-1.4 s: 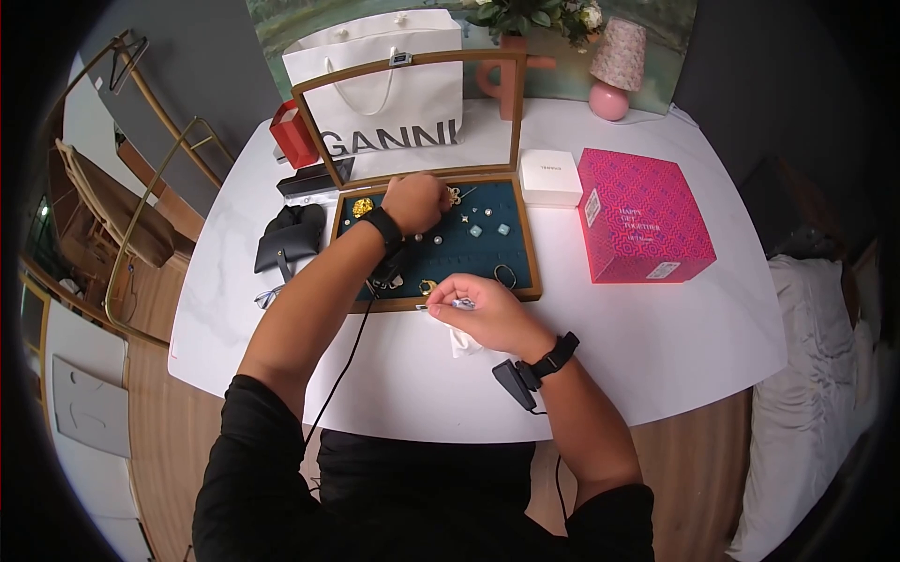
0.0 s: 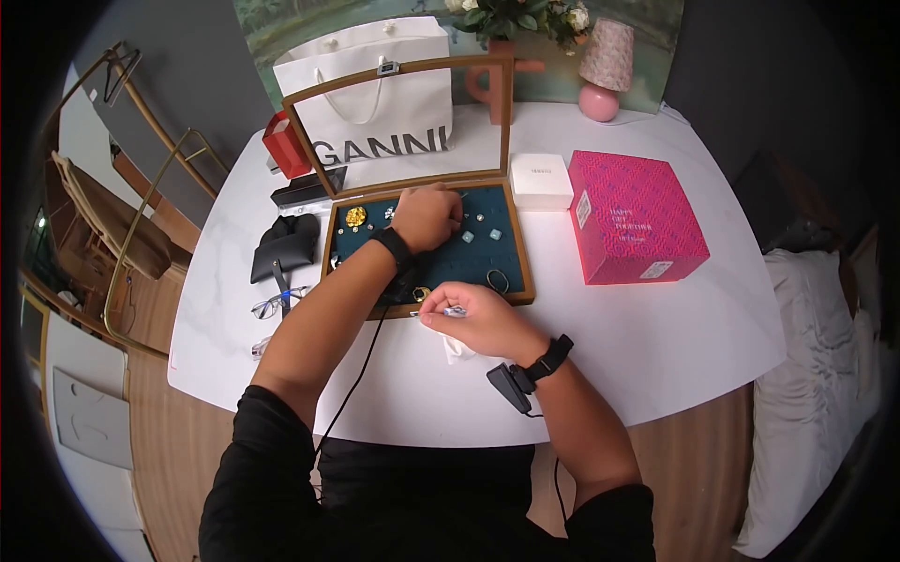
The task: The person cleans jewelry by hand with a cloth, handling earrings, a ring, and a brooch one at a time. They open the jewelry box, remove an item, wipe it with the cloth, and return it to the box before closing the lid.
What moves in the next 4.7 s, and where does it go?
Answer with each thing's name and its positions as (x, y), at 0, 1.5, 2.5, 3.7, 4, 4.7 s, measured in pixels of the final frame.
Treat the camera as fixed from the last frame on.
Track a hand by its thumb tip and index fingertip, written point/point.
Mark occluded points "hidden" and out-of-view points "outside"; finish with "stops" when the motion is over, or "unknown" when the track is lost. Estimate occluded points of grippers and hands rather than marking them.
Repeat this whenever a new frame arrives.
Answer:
white cleaning cloth: (457, 341) (432, 306) (494, 258) (496, 253) (456, 284) (455, 291)
tiny stud earring: hidden (414, 306) (462, 217) (463, 241) (433, 287) (436, 299)
left hand: (452, 226)/(453, 217) (420, 315)/(409, 289) (453, 218)/(456, 213) (456, 233)/(457, 238) (433, 288)/(438, 286) (430, 299)/(435, 300)
right hand: (426, 320)/(427, 316) (425, 303)/(429, 286) (494, 245)/(503, 237) (498, 239)/(503, 225) (444, 286)/(449, 261) (441, 292)/(446, 271)

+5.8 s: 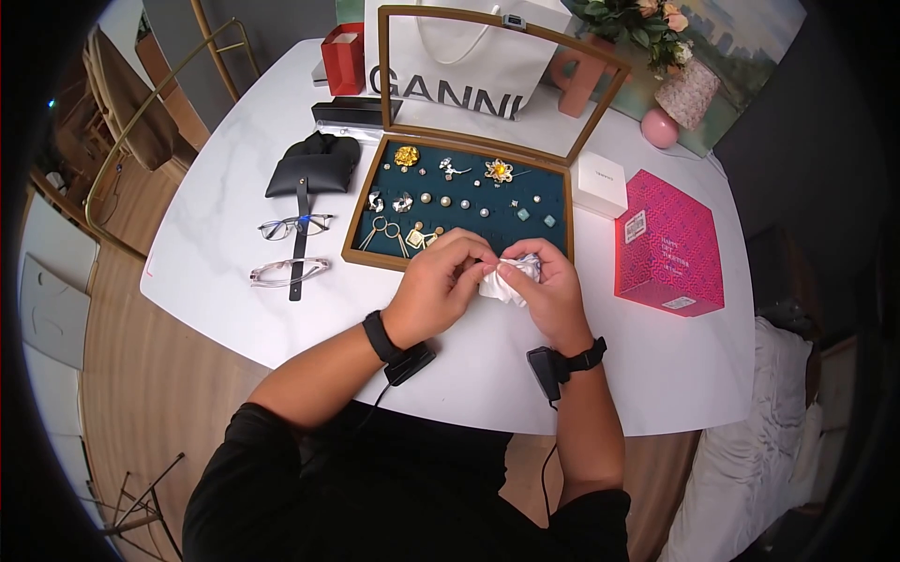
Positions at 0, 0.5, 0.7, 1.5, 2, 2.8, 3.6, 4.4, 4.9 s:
right hand: (502, 267)/(505, 254) (505, 265)/(508, 253) (506, 264)/(507, 253) (502, 263)/(501, 250) (496, 268)/(495, 253) (497, 272)/(497, 253) (512, 265)/(522, 233) (511, 267)/(523, 234) (505, 270)/(503, 267)

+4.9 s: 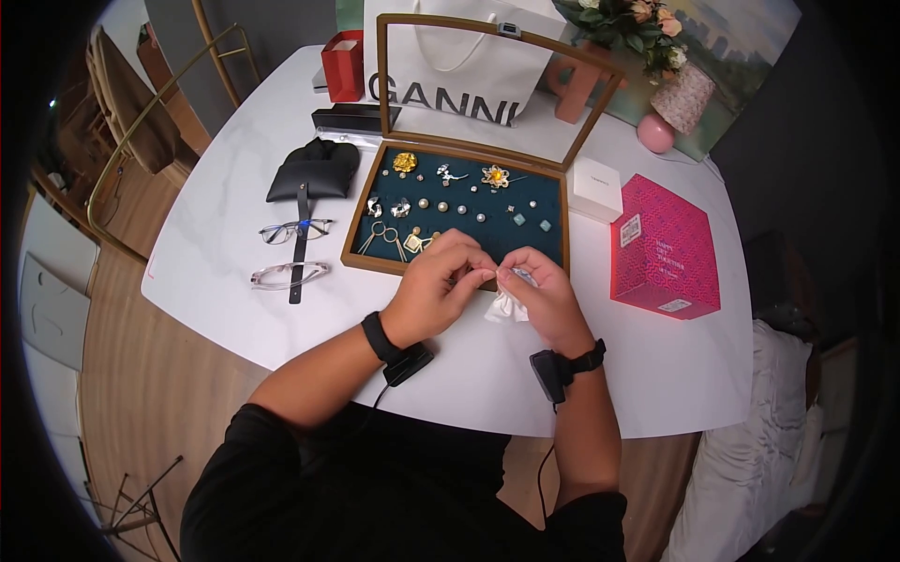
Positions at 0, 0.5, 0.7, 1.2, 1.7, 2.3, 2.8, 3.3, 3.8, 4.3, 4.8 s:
white cleaning cloth: (508, 299) (507, 299) (507, 301) (510, 303) (495, 321) (492, 327) stops
tiny stud earring: (496, 273) (496, 274) (495, 276) (493, 263) (518, 189) (523, 190) (527, 189) hidden hidden hidden hidden
left hand: (485, 275)/(488, 268) (490, 283)/(494, 268) (489, 284)/(492, 270) (480, 264)/(487, 255) (515, 188)/(512, 187) (510, 186)/(517, 187) (512, 183)/(518, 187) (508, 184)/(516, 189) (511, 186)/(514, 186) (508, 186)/(515, 189) (507, 194)/(514, 192)
right hand: (501, 273)/(499, 270) (499, 271)/(497, 269) (497, 274)/(495, 272) (500, 274)/(498, 271) (477, 304)/(474, 302) (473, 309)/(470, 305) (471, 312)/(468, 306) stops

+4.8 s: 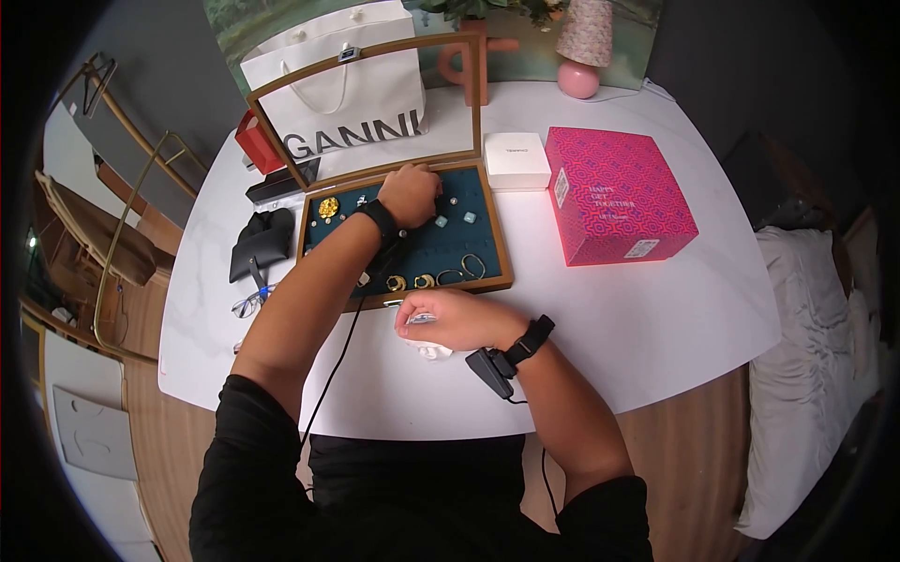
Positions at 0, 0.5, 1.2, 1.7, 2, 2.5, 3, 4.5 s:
white cleaning cloth: (430, 341) (430, 343) (431, 344) (429, 343) (420, 316) (408, 288) (404, 289) (401, 296)
small pearl stud earring: (453, 201) (453, 201) (458, 203) (461, 205) (440, 192) (393, 296) stops
left hand: (426, 202)/(433, 196) (428, 189)/(431, 188) (452, 207)/(452, 198) (459, 201)/(457, 198) (434, 197)/(433, 185) (388, 299)/(393, 287) (385, 308)/(392, 293) (376, 295)/(393, 296)
right hand: (405, 334)/(404, 329) (404, 335)/(403, 330) (405, 336)/(405, 330) (403, 336)/(405, 328) (402, 316)/(398, 305) (400, 301)/(399, 276) (398, 300)/(394, 278) (400, 303)/(392, 290)

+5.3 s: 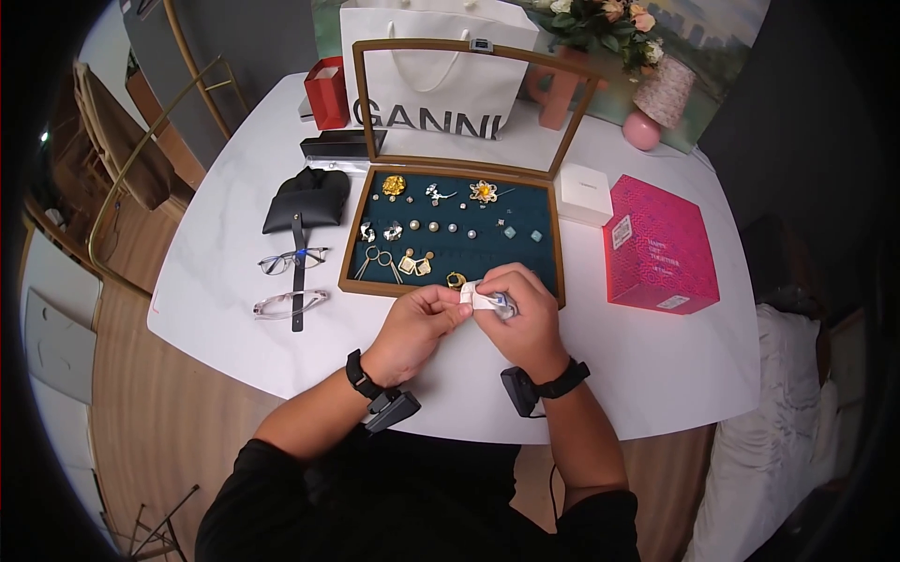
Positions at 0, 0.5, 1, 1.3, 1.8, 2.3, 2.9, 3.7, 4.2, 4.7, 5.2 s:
white cleaning cloth: (487, 299) (491, 309) (479, 323) (474, 328) (473, 325) (472, 326) (489, 304) (473, 311) (468, 313) (454, 332) (446, 322)
gold flower brooch with yellow center: (482, 191) (482, 191) hidden hidden hidden hidden (441, 233) (451, 309) (450, 315) hidden hidden
small pearl stud earring: (465, 299) (500, 240) (533, 220) stops
left hand: (465, 306)/(469, 303) (496, 245)/(494, 240) (529, 213)/(533, 214) (536, 210)/(532, 207) (492, 187)/(479, 175) (496, 200)/(485, 194) (426, 211)/(444, 220) (435, 288)/(468, 280) (439, 290)/(468, 280) (443, 297)/(468, 283) (432, 286)/(462, 276)
right hand: (481, 305)/(487, 290) (488, 313)/(491, 299) (474, 331)/(475, 316) (474, 334)/(472, 322) (473, 331)/(470, 319) (473, 331)/(470, 319) (484, 309)/(487, 295) (468, 309)/(468, 294) (459, 316)/(458, 304) (455, 334)/(445, 322) (452, 334)/(441, 323)

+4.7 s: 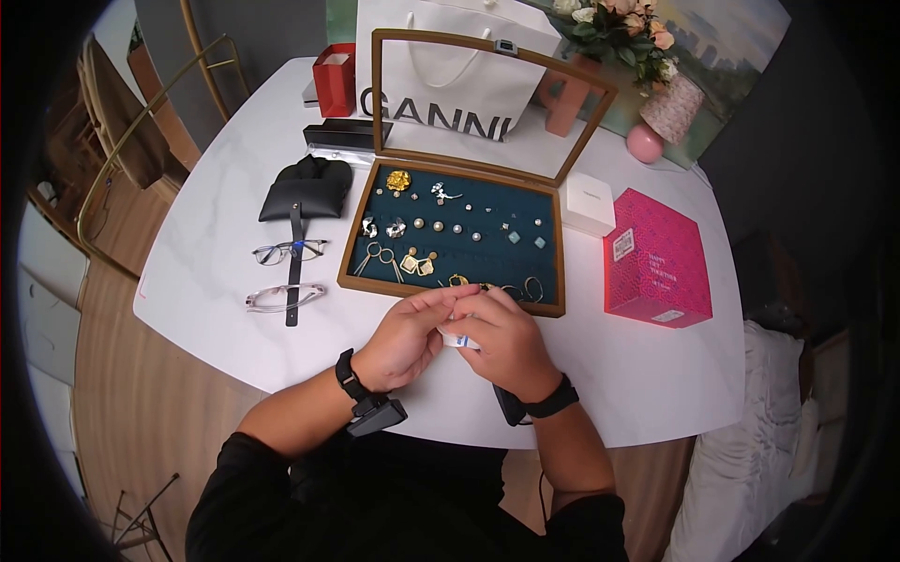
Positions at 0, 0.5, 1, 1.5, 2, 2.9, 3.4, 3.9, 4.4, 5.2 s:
white cleaning cloth: (458, 337) (452, 327) (449, 331) (448, 325) (460, 316) (476, 334) (521, 235) (519, 199) (534, 206) (538, 213)
gold flower brooch with yellow center: hidden hidden hidden (438, 300) (444, 294) (463, 294) (508, 204) (496, 180) (519, 188) (528, 201)
left hand: (448, 301)/(474, 288) (438, 288)/(469, 280) (433, 291)/(461, 280) (417, 280)/(444, 259) (421, 281)/(445, 258) (441, 289)/(458, 262) (461, 322)/(477, 289) (482, 359)/(495, 357) stops
right hand: (459, 339)/(451, 327) (457, 339)/(447, 328) (457, 342)/(445, 333) (456, 338)/(449, 327) (465, 322)/(462, 312) (466, 306)/(474, 297) (517, 206)/(525, 207) (499, 167)/(502, 172) (521, 180)/(522, 187) (524, 206)/(541, 203)

